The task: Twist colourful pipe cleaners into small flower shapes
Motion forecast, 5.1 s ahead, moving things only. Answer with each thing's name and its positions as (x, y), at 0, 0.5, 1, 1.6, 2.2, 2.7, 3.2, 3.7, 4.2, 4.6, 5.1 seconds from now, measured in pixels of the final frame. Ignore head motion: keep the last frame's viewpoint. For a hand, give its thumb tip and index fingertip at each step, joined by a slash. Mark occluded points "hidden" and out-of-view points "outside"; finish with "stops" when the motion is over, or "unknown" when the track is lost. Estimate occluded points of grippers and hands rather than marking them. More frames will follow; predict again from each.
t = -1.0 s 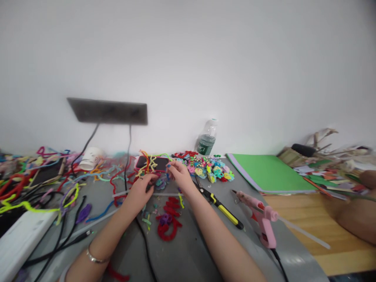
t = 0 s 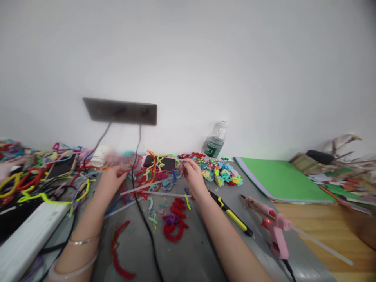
light blue pipe cleaner: hidden hidden hidden hidden hidden (119, 168) (119, 168) (110, 148) (98, 156) (81, 149) (168, 184)
long red pipe cleaner: hidden (94, 151) (164, 176) (164, 177) (162, 164) (103, 119) (145, 156) (127, 128) (142, 175) stops
left hand: (126, 173)/(127, 173) (91, 153)/(96, 160) (157, 184)/(161, 187) (158, 182)/(159, 189) (139, 169)/(137, 178) (94, 156)/(93, 163) (113, 175)/(114, 172) (109, 160)/(109, 156) (113, 156)/(109, 157) (90, 156)/(98, 163) (163, 190)/(163, 195)
right hand: (183, 161)/(182, 163) (184, 160)/(182, 162) (167, 176)/(165, 179) (177, 162)/(174, 172) (186, 158)/(181, 160) (178, 165)/(168, 163) (175, 165)/(169, 166) (175, 165)/(169, 166) (175, 165)/(170, 166) (176, 164)/(170, 166) (169, 175)/(166, 183)

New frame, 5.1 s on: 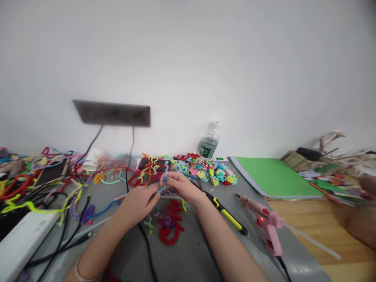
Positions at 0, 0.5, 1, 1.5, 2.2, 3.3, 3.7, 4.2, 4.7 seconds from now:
light blue pipe cleaner: (163, 186) (168, 180) (169, 183) (172, 185) (176, 176) (170, 173) (172, 172) (170, 170) (174, 169)
pair of translucent glue sticks: (166, 197) (166, 197) (166, 197) (166, 197) (166, 197) (166, 197) (166, 197) (166, 197) (152, 196)
left hand: (158, 193)/(158, 198) (160, 191)/(152, 205) (162, 198)/(153, 211) (162, 203)/(153, 215) (158, 195)/(154, 206) (147, 183)/(145, 192) (147, 182)/(144, 192) (140, 178)/(147, 174) (151, 198)/(158, 199)
right hand: (163, 177)/(161, 186) (176, 160)/(176, 171) (178, 160)/(176, 164) (183, 158)/(180, 164) (192, 157)/(188, 159) (188, 155)/(189, 169) (193, 155)/(194, 169) (194, 155)/(195, 169) (196, 157)/(197, 167)

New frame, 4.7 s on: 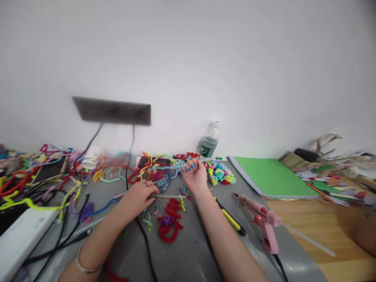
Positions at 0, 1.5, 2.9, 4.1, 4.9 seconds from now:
light blue pipe cleaner: (173, 168) (179, 171) (175, 185) (175, 185) (180, 199)
pair of translucent glue sticks: (152, 194) (142, 169) (146, 179) (147, 180) (159, 209)
left hand: (151, 197)/(157, 198) (141, 177)/(139, 187) (151, 173)/(154, 167) (154, 180)/(161, 181) (172, 207)/(174, 218)
right hand: (195, 156)/(196, 166) (193, 159)/(196, 163) (186, 156)/(184, 157) (185, 158)/(183, 157) (169, 176)/(164, 186)

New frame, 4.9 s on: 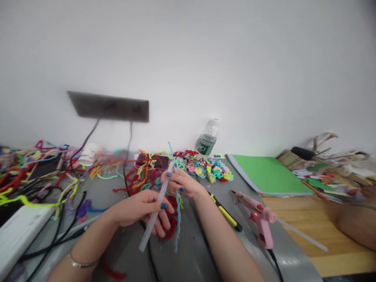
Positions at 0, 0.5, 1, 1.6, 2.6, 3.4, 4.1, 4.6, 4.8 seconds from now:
light blue pipe cleaner: (177, 196) (175, 185) (167, 191) (163, 194) (160, 200) (170, 187) (166, 180) stops
pair of translucent glue sticks: (157, 206) (154, 168) (143, 180) (134, 182) (128, 186) (147, 197) (144, 194) stops
left hand: (170, 204)/(172, 214) (143, 173)/(156, 168) (154, 172)/(153, 174) (152, 170)/(147, 178) (156, 174)/(154, 184) (168, 199)/(164, 221) (166, 193)/(161, 213) (166, 196)/(163, 212) (166, 195)/(162, 209)
right hand: (167, 173)/(161, 183) (177, 156)/(172, 159) (164, 167)/(154, 170) (166, 166)/(153, 168) (163, 174)/(147, 170) (173, 160)/(166, 156) (161, 185)/(159, 185) (162, 181)/(162, 178) (161, 179)/(162, 176)

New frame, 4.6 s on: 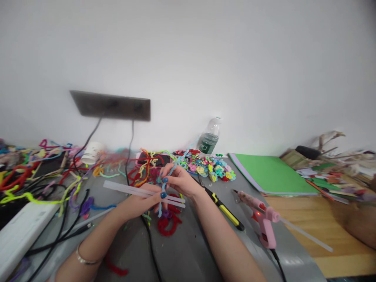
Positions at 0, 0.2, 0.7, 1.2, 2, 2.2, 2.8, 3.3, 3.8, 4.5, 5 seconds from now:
light blue pipe cleaner: (167, 179) (167, 179) (173, 174) (182, 179) (174, 172) (176, 175) (161, 180) (165, 172) (160, 182) (161, 180) (156, 173)
pair of translucent glue sticks: (145, 194) (144, 193) (125, 185) (124, 194) (129, 183) (125, 190) (131, 186) (123, 194) (130, 188) (128, 190) (123, 181)
left hand: (168, 195)/(164, 210) (167, 193)/(164, 208) (150, 168)/(148, 182) (149, 173)/(149, 180) (153, 172)/(153, 184) (150, 172)/(150, 178) (156, 182)/(153, 195) (151, 175)/(150, 183) (157, 183)/(152, 195) (157, 181)/(151, 192) (145, 171)/(149, 180)
right hand: (163, 179)/(164, 177) (163, 178)/(164, 175) (158, 179)/(159, 178) (156, 180)/(157, 178) (158, 175)/(165, 177) (158, 177)/(161, 178) (160, 176)/(165, 177) (162, 174)/(163, 173) stops

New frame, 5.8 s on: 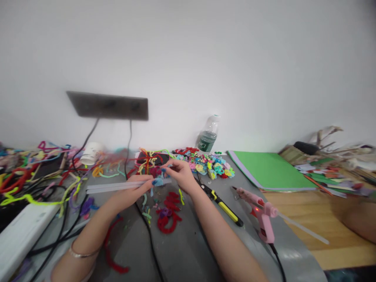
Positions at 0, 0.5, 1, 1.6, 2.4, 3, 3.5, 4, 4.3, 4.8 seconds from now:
light blue pipe cleaner: (159, 180) (155, 175) (153, 171) (158, 168) (156, 171) (156, 174) (156, 174) (157, 173) (158, 176) (164, 172)
pair of translucent glue sticks: (129, 186) (123, 184) (125, 184) (129, 176) (129, 181) (128, 176) (129, 178) (130, 179) (125, 185) (130, 179)
left hand: (154, 180)/(151, 191) (148, 173)/(150, 179) (149, 172)/(151, 178) (152, 173)/(151, 169) (155, 174)/(150, 171) (154, 173)/(153, 174) (154, 172)/(152, 172) (153, 172)/(154, 173) (157, 178)/(153, 178) (149, 172)/(153, 173)
right hand: (161, 169)/(161, 170) (160, 171)/(162, 174) (157, 174)/(154, 168) (162, 167)/(160, 166) (158, 170)/(157, 167) (157, 173)/(158, 173) (157, 172)/(158, 172) (158, 171)/(156, 169) (157, 174)/(156, 174) (157, 174)/(158, 171)

